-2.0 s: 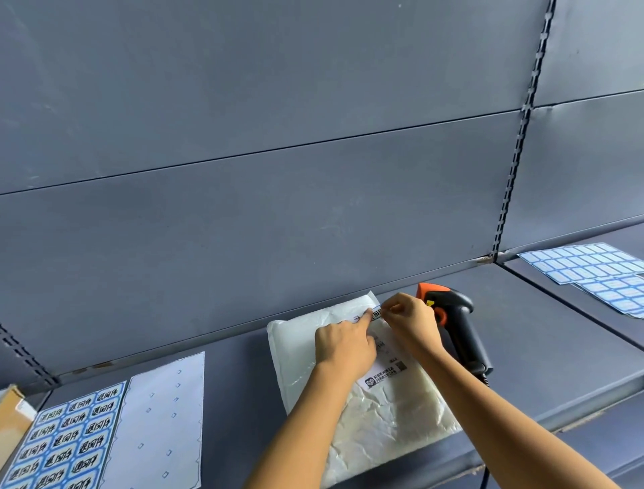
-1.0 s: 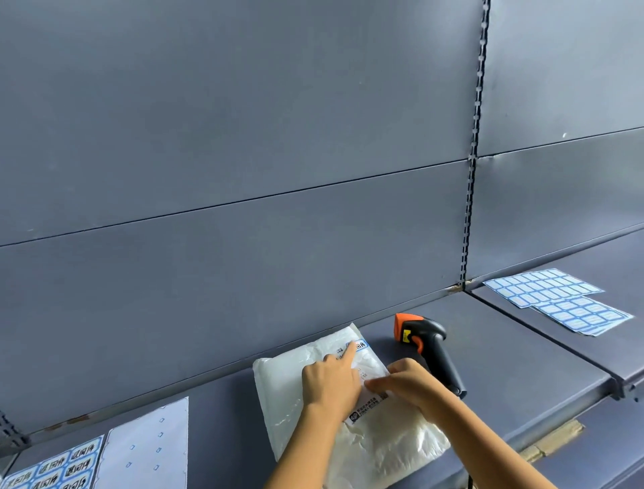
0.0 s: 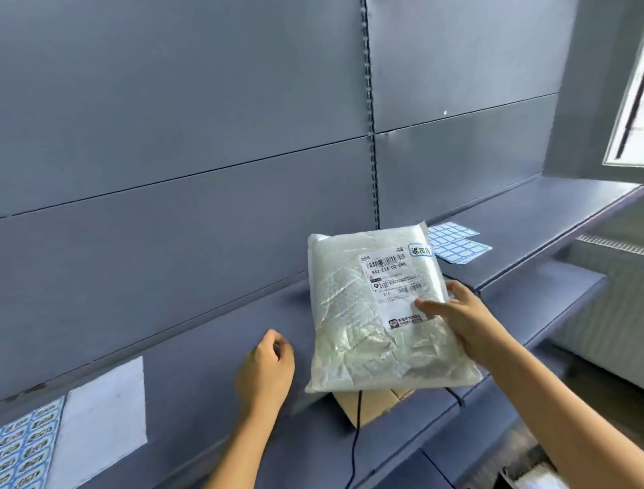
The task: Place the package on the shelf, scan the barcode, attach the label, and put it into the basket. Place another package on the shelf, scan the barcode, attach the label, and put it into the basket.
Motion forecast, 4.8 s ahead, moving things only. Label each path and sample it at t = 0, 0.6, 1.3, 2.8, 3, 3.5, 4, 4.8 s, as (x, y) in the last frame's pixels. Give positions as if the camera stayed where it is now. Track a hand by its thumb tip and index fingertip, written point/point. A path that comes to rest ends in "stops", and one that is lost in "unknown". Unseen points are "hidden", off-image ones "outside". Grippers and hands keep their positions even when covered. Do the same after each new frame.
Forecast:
white padded mailer: (384, 311) outside outside outside outside outside outside outside
small blue-bordered label sticker: (421, 250) outside outside outside outside outside stops
left hand: (280, 342)/(283, 348) outside outside outside outside outside outside outside
right hand: (415, 308)/(425, 293) outside outside outside outside outside outside outside

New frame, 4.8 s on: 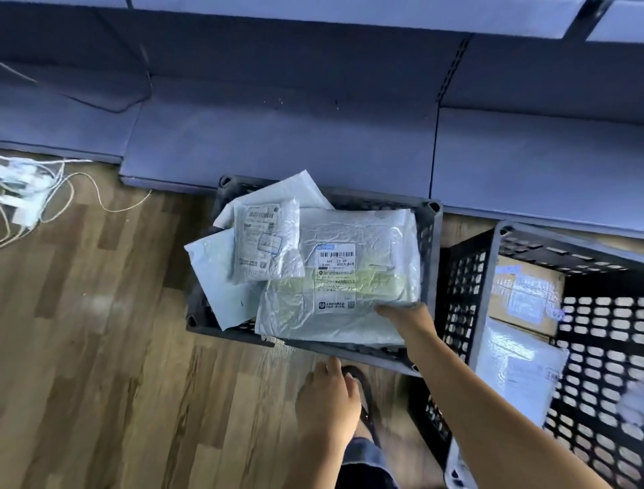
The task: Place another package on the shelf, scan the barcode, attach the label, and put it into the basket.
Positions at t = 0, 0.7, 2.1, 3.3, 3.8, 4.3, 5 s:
white mailer with yellow-green patch: (340, 275) (355, 285) outside hidden hidden hidden hidden
left hand: (349, 373)/(343, 372) (341, 358)/(335, 348) (29, 298)/(52, 294) unknown
right hand: (374, 305)/(396, 310) (388, 281)/(405, 280) unknown

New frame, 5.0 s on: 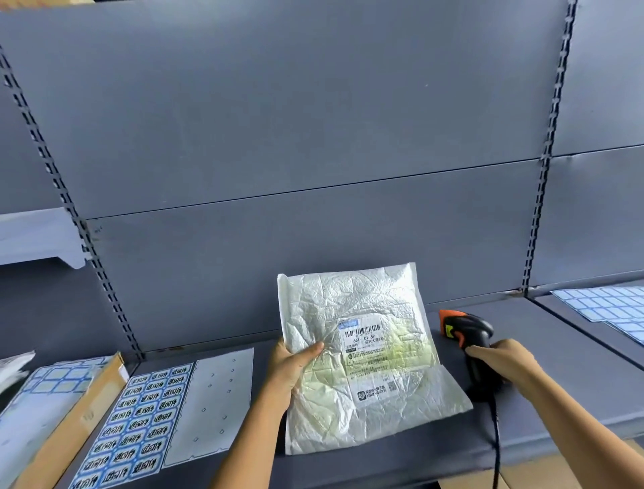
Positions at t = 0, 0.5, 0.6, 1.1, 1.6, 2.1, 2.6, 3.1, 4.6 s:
white mailer with yellow-green patch: (364, 358) (370, 357) (372, 356) (365, 348) (361, 344) (359, 345) (358, 344) (355, 343) (360, 342)
black and orange barcode scanner: (473, 345) (485, 349) (485, 347) (486, 342) (485, 341) (433, 331) (416, 332) (399, 338) (474, 338)
left hand: (328, 345)/(299, 335) (334, 351)/(320, 345) (331, 350)/(320, 343) (331, 343)/(322, 339) (330, 337)/(320, 331) (327, 341)/(320, 333) (327, 340)/(323, 332) (325, 338)/(321, 332) (326, 336)/(316, 332)
right hand: (468, 352)/(488, 366) (476, 359)/(487, 360) (477, 359)/(486, 358) (479, 358)/(482, 353) (474, 357)/(484, 347) (419, 352)/(436, 340) (405, 354)/(427, 346) (390, 360)/(412, 352) (483, 341)/(490, 353)

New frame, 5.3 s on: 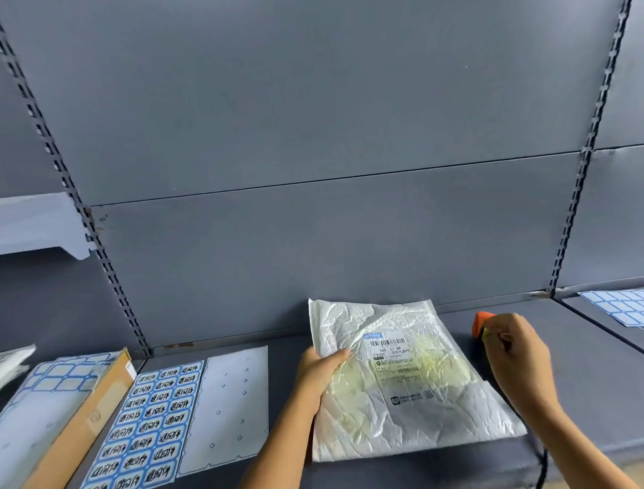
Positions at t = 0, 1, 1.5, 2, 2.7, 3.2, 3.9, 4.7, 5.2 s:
white mailer with yellow-green patch: (399, 383) (401, 397) stops
sheet of blue-bordered labels with black writing: (148, 423) (148, 423) (150, 425) (142, 397) (272, 373) (279, 372) stops
left hand: (350, 349)/(339, 352) (164, 455)/(160, 436) (173, 463)/(157, 429) (123, 438)/(123, 440) (297, 406)/(292, 391) (298, 402)/(298, 396) (295, 406)/(293, 412) (293, 405)/(292, 410) (291, 403)/(294, 411)
right hand: (492, 337)/(483, 333) (261, 433)/(247, 432) (240, 451)/(227, 445) (238, 451)/(226, 447) (297, 398)/(297, 404) (304, 401)/(301, 402) (301, 407)/(300, 411) stops

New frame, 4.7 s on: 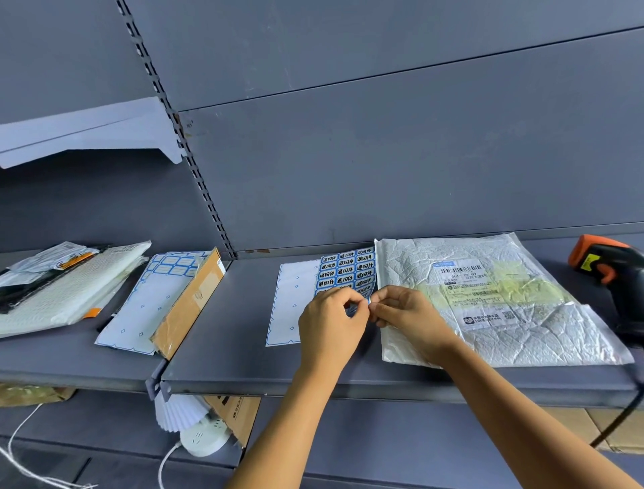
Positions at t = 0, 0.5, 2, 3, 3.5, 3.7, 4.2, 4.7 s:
white mailer with yellow-green patch: (485, 300) (485, 300) (485, 300) (485, 300) (485, 300) (481, 298) (473, 323) (472, 319)
sheet of blue-bordered labels with black writing: (347, 275) (347, 276) (342, 281) (340, 283) (337, 294) stops
small blue-bordered label sticker: hidden (366, 301) (342, 294) (381, 277) (529, 271) (529, 270) (548, 253) (515, 251)
left hand: (363, 299)/(362, 305) (361, 298)/(364, 305) (332, 286)/(335, 292) (365, 299)/(362, 308) (489, 313)/(486, 276) (492, 322)/(487, 282) (498, 285)/(488, 260) (514, 283)/(498, 243)
right hand: (367, 306)/(368, 308) (367, 304)/(369, 309) (369, 304)/(374, 298) (389, 279)/(392, 289) (541, 272)/(541, 287) (541, 275)/(542, 287) (562, 255)/(558, 264) (530, 246)/(525, 251)

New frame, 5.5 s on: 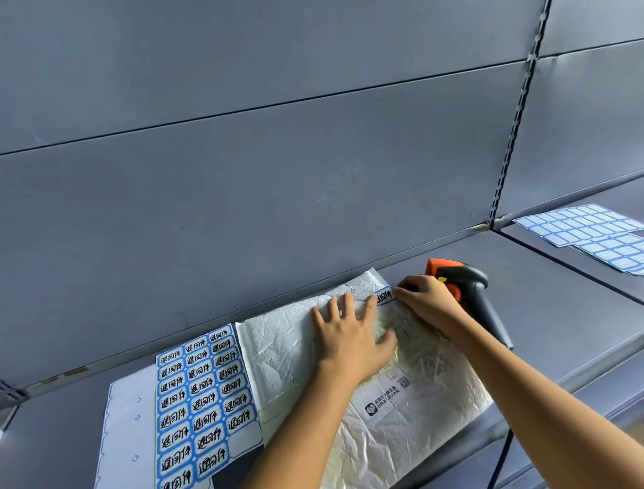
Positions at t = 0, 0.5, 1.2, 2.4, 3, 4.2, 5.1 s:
white mailer with yellow-green patch: (364, 383) (364, 383) (364, 383) (358, 389) (496, 373) hidden hidden
small blue-bordered label sticker: (383, 296) (385, 297) (384, 297) (388, 299) (620, 307) hidden hidden
left hand: (391, 325)/(371, 289) (393, 323)/(377, 286) (391, 323)/(375, 288) (337, 325)/(335, 320) (328, 339)/(334, 336) unknown
right hand: (393, 289)/(392, 296) (393, 288)/(392, 294) (395, 291)/(396, 292) (385, 340)/(387, 337) (584, 351)/(582, 339) unknown

